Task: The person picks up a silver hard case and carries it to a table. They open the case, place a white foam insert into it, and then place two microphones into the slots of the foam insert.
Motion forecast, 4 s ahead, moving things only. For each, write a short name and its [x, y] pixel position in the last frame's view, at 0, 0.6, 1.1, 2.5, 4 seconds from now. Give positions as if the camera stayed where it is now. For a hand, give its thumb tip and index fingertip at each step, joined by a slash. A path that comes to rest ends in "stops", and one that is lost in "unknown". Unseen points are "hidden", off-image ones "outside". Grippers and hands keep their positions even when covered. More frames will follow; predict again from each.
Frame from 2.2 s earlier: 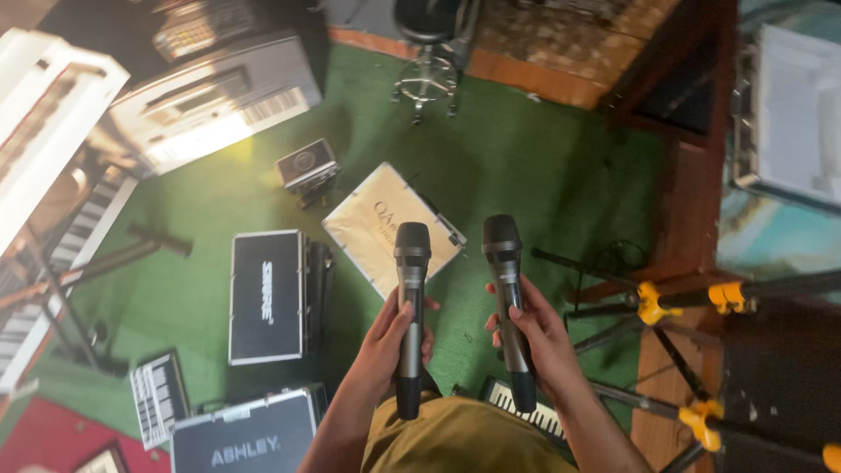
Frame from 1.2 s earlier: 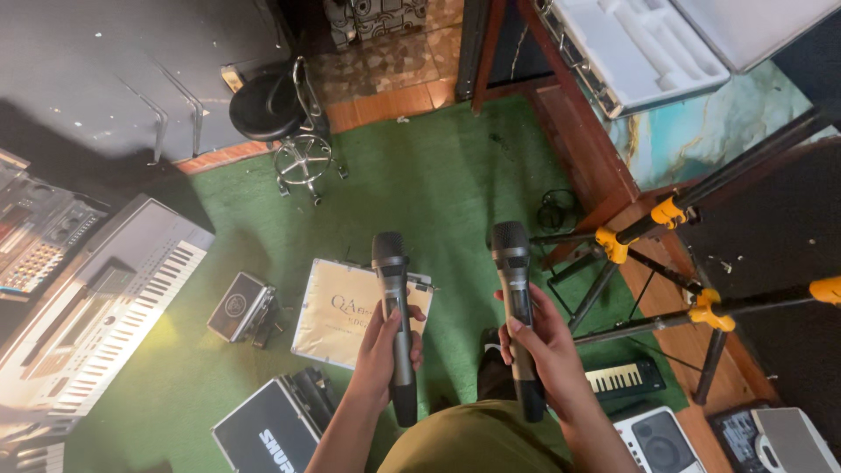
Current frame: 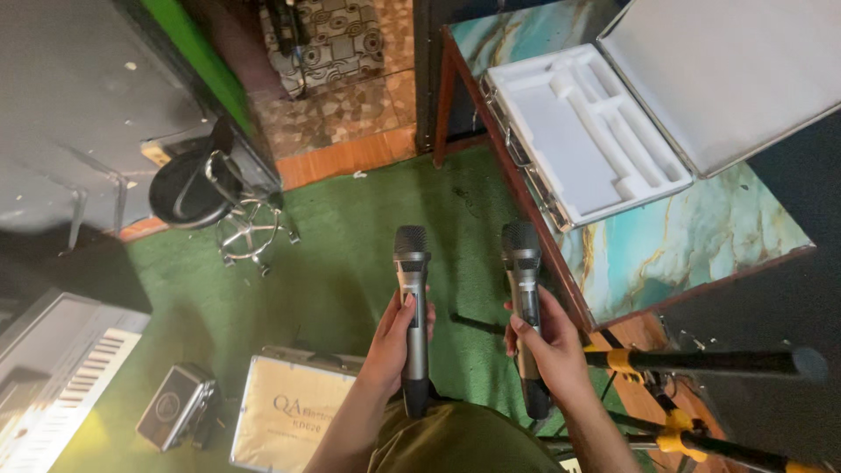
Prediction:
gray and black wireless microphone: [414, 318] [402, 198] [457, 132] [639, 212] [647, 223]
gray and black wireless microphone: [527, 318] [491, 216] [521, 154] [658, 216] [657, 243]
left hand: [411, 297]/[428, 288] [392, 153]/[409, 150] [460, 77]/[471, 78] [681, 172]/[679, 171] [714, 194]/[697, 188]
right hand: [516, 320]/[524, 284] [473, 188]/[486, 173] [510, 116]/[527, 110] [685, 174]/[694, 194] [678, 214]/[699, 229]

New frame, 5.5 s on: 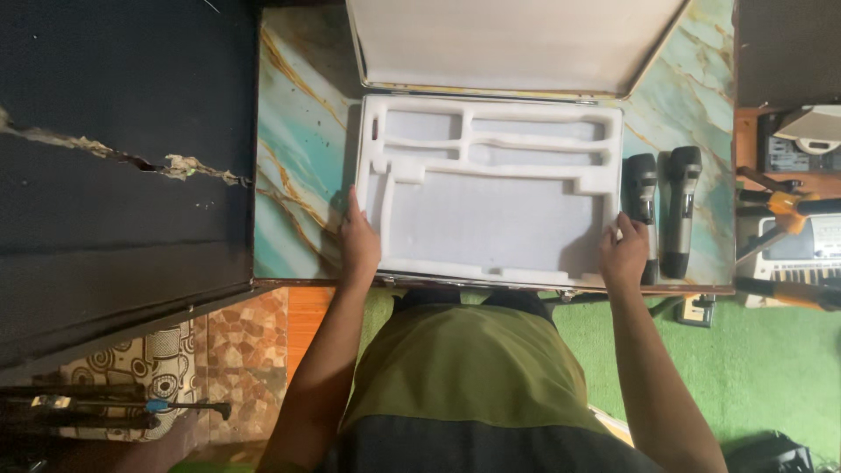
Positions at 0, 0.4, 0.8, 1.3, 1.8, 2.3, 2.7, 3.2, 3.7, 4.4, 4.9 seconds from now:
gray and black wireless microphone: [644, 214] [644, 214] [644, 214] [644, 214] [644, 214] [673, 216] [625, 204] [598, 201] [589, 204] stops
gray and black wireless microphone: [681, 212] [681, 212] [681, 212] [681, 212] [681, 212] [707, 210] [662, 211] [638, 205] [629, 205] stops
silver hard case with white foam insert: [490, 151] [470, 150] [469, 145] [591, 147] stops
left hand: [364, 213]/[351, 187] [350, 224]/[334, 197] [372, 214]/[343, 190] [610, 215]/[603, 175] [748, 230]/[744, 196] [747, 232]/[749, 192] [709, 216]/[709, 188] [682, 210]/[677, 208] [682, 215]/[679, 196] [698, 195]/[684, 174] [685, 202]/[665, 173]
right hand: [610, 228]/[620, 214] [597, 217]/[607, 203] [605, 210]/[615, 194] [738, 238]/[766, 214] [809, 238]/[828, 216] [752, 237]/[776, 203] [714, 234]/[736, 197] [690, 231]/[704, 199] [684, 226]/[707, 192] [681, 226]/[712, 191] [691, 216]/[730, 178]

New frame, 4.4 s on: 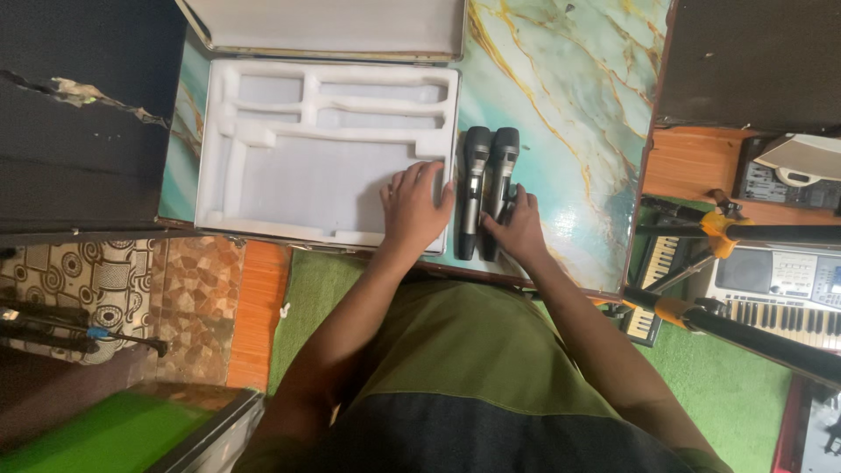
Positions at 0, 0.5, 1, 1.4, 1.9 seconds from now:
left hand: [449, 188]/[438, 166] [441, 194]/[422, 163] [455, 195]/[439, 150] [509, 221]/[517, 131] outside/[804, 354]
right hand: [483, 219]/[522, 185] [491, 210]/[533, 173] [508, 210]/[550, 169] [670, 283]/[758, 243] outside

